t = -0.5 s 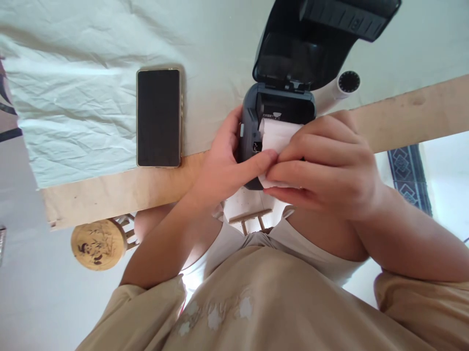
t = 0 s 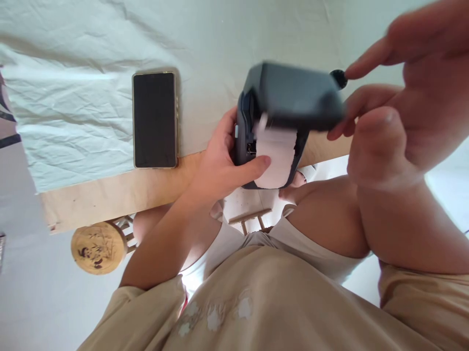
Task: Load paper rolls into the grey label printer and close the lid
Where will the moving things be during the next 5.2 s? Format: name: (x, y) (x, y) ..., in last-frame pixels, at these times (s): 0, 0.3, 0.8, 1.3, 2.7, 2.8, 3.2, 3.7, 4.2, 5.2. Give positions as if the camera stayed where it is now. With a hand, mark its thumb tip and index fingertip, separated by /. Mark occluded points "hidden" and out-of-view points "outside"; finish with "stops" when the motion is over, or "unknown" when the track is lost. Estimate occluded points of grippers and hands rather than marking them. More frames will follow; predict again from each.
white paper roll with narrow core: (276, 149) (274, 174) (275, 173) (269, 173) (275, 144) (278, 145) (329, 112) (383, 76) (396, 72) (396, 72)
thin paper roll with wide black core: (338, 80) (338, 80) (338, 80) (338, 80) (338, 80) (338, 80) (338, 80) (338, 80) (322, 92) (293, 118)
left hand: (269, 161)/(259, 119) (272, 154)/(259, 111) (252, 125)/(258, 98) (228, 115)/(258, 116) (257, 117)/(273, 122) (258, 118)/(274, 121) (237, 116)/(259, 119) (226, 112)/(260, 117) (242, 112)/(264, 115) (222, 111)/(257, 117)

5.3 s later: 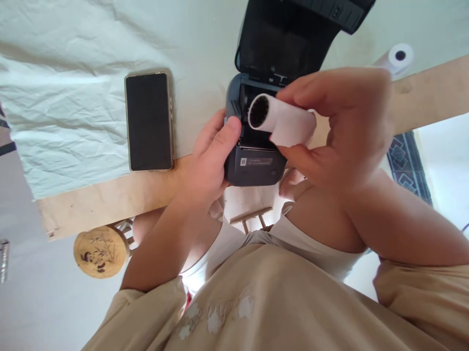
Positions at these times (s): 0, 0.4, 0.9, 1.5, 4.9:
thin paper roll with wide black core: (282, 119) (267, 132) (267, 140) (264, 171) (393, 60)
left hand: (213, 113)/(253, 115) (233, 117)/(251, 111) (263, 150)/(250, 104) (263, 148)/(251, 107) (235, 112)/(251, 107)
right hand: (290, 140)/(284, 115) (281, 156)/(278, 156) unknown

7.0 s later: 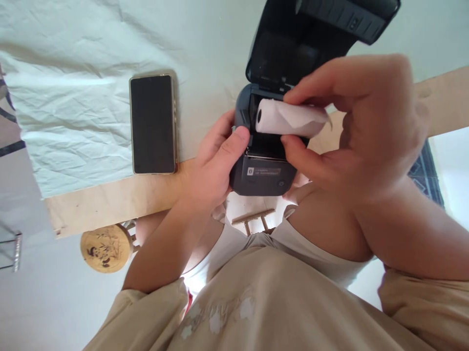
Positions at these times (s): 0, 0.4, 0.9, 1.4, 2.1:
grey label printer: (269, 132) (268, 131) (271, 128) (274, 131) (278, 137)
white paper roll with narrow core: (289, 118) (272, 136) (273, 148) (277, 158) (278, 177)
left hand: (244, 119)/(267, 122) (244, 123)/(261, 126) (270, 155)/(259, 111) (274, 164)/(255, 99) (277, 179)/(236, 92)
right hand: (291, 136)/(286, 104) (295, 146)/(296, 149) (267, 201)/(275, 195) (325, 131)/(337, 72) (300, 159)/(299, 128)

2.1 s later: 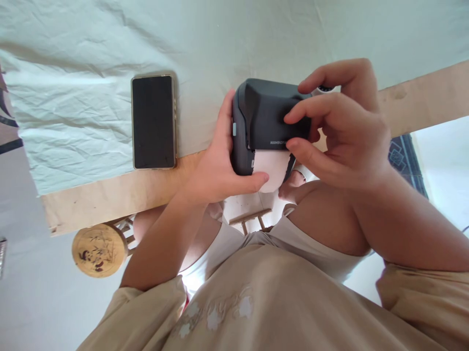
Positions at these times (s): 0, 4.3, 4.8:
grey label printer: (271, 130) (265, 128) (258, 125)
thin paper roll with wide black core: hidden (320, 91) (339, 91)
left hand: (271, 168)/(233, 90) (243, 120)/(253, 111) (230, 115)/(243, 109)
right hand: (291, 150)/(289, 121) (316, 115)/(335, 58) (338, 95)/(341, 42)

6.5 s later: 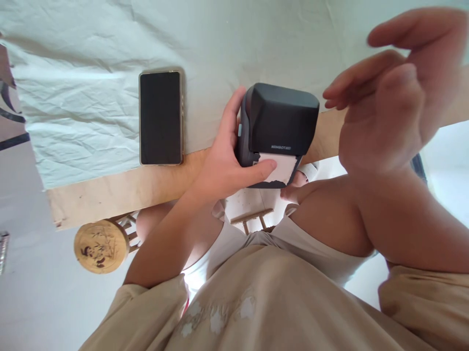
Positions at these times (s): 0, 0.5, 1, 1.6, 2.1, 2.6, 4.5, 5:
white paper roll with narrow core: (393, 69) (393, 69) (393, 69) (393, 69) (393, 69) (393, 69) (393, 69) (418, 59)
thin paper roll with wide black core: (278, 168) (274, 170) (273, 171) (266, 171) (269, 167) (280, 137) (328, 99) (328, 99)
left hand: (278, 155)/(248, 86) (271, 127)/(264, 108) (240, 106)/(261, 112) (238, 108)/(256, 107) (233, 105)/(259, 112) (261, 113)/(271, 101) (254, 110)/(261, 99) (255, 110)/(260, 100)
right hand: (397, 68)/(371, 30) (283, 149)/(285, 89) (299, 143)/(298, 81) (284, 174)/(299, 76) (289, 159)/(308, 84) (323, 115)/(324, 101) (377, 87)/(433, 17) (416, 56)/(437, 21)

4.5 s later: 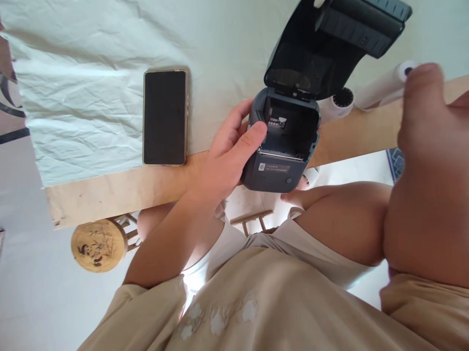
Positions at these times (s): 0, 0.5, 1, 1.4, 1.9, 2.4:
grey label printer: (284, 132) (284, 131) (282, 131) (281, 128) (287, 127) (290, 140)
white paper roll with narrow core: (387, 86) (430, 67) (297, 127) (284, 135) (287, 144) (286, 177)
left hand: (264, 113)/(270, 102) (265, 113)/(268, 103) (268, 114)/(269, 103) (263, 119)/(269, 104) (282, 160)/(270, 102) (281, 166)/(267, 101)
right hand: (387, 93)/(447, 24) (428, 63)/(450, 28) (295, 139)/(299, 114) (302, 151)/(305, 148) (290, 188)/(294, 175) outside/(432, 30)

